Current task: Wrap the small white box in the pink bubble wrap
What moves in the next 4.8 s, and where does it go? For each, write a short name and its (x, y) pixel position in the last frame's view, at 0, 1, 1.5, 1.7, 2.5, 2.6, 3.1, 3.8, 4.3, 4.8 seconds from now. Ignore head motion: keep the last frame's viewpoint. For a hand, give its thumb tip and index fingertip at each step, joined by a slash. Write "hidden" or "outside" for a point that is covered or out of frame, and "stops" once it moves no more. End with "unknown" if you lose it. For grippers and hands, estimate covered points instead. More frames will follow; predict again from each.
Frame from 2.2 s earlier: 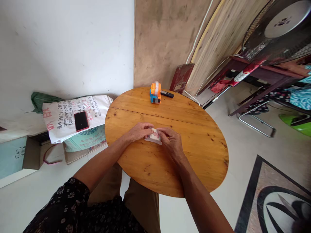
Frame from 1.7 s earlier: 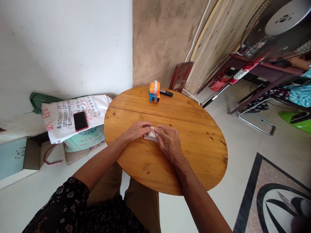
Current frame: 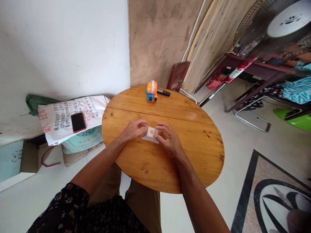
small white box with red print: (152, 133) (157, 137) (156, 137) (157, 137) (159, 141) (160, 141) (158, 133) (158, 140) (155, 135) (155, 135)
pink bubble wrap sheet: (151, 135) (156, 137) (156, 136) (156, 136) (162, 135) (162, 135) (157, 127) (154, 132) (158, 131) (158, 130)
left hand: (147, 128)/(147, 123) (152, 142)/(156, 123) (152, 143)/(157, 129) (153, 143)/(158, 127) (151, 147)/(161, 135) (152, 147)/(161, 135) (152, 140)/(155, 123) (149, 133)/(155, 123) (150, 129)/(149, 121) (149, 124)/(151, 119)
right hand: (155, 134)/(155, 129) (169, 124)/(167, 126) (168, 123)/(167, 122) (162, 127)/(163, 123) (171, 121)/(172, 122) (172, 121)/(172, 122) (168, 124)/(166, 124) (154, 128)/(158, 127) (168, 124)/(168, 129) (168, 124)/(168, 128)

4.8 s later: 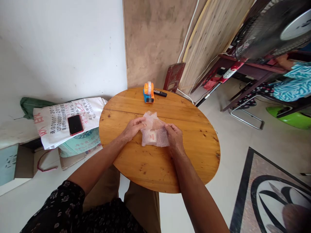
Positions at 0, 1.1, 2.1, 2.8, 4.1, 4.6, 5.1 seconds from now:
small white box with red print: (152, 137) (152, 137) (152, 137) (152, 137) (168, 127) (176, 134) (180, 134)
pink bubble wrap sheet: (155, 131) (153, 128) (150, 127) (149, 129) (149, 136) (143, 136) (142, 136)
left hand: (146, 125)/(148, 120) (148, 131)/(143, 125) (134, 119)/(135, 115) (134, 113)/(141, 118) (149, 149)/(153, 129) (149, 150)/(151, 134) unknown
right hand: (164, 124)/(165, 129) (160, 126)/(162, 129) (168, 127)/(168, 124) (159, 139)/(155, 146) (167, 131)/(169, 124) (172, 135)/(172, 129) (128, 134)/(130, 132)

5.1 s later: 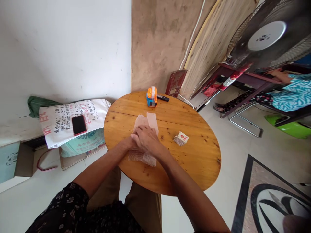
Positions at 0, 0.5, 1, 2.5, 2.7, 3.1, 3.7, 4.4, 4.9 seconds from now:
small white box with red print: (181, 138) (181, 138) (181, 138) (175, 146) (158, 152) (160, 126) (152, 132) stops
pink bubble wrap sheet: (145, 138) (151, 138) (152, 141) stops
right hand: (132, 136)/(134, 134) (156, 146)/(157, 133) (155, 142)/(159, 130) (176, 150)/(174, 142) (161, 155)/(159, 147) (157, 127)/(159, 123) (152, 137)/(151, 126) stops

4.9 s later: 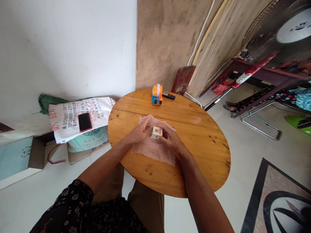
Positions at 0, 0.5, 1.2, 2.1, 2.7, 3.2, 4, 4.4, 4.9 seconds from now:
pink bubble wrap sheet: (155, 140) (154, 140) (155, 136) (156, 136) (159, 129) (159, 127) (160, 129) (157, 137) (157, 138)
left hand: (153, 129)/(153, 116) (153, 129)/(153, 116) (149, 129)/(151, 116) (152, 156)/(156, 144) (154, 131)/(154, 131) (155, 130)/(151, 130) (156, 127)/(149, 131) (147, 139)/(147, 136) (150, 148)/(153, 129)
right hand: (157, 137)/(154, 126) (156, 137)/(155, 126) (166, 124)/(163, 118) (167, 123)/(165, 118) (171, 121)/(165, 119) (166, 129)/(164, 122) (177, 123)/(166, 128) (164, 133)/(163, 127) (158, 138)/(157, 128)

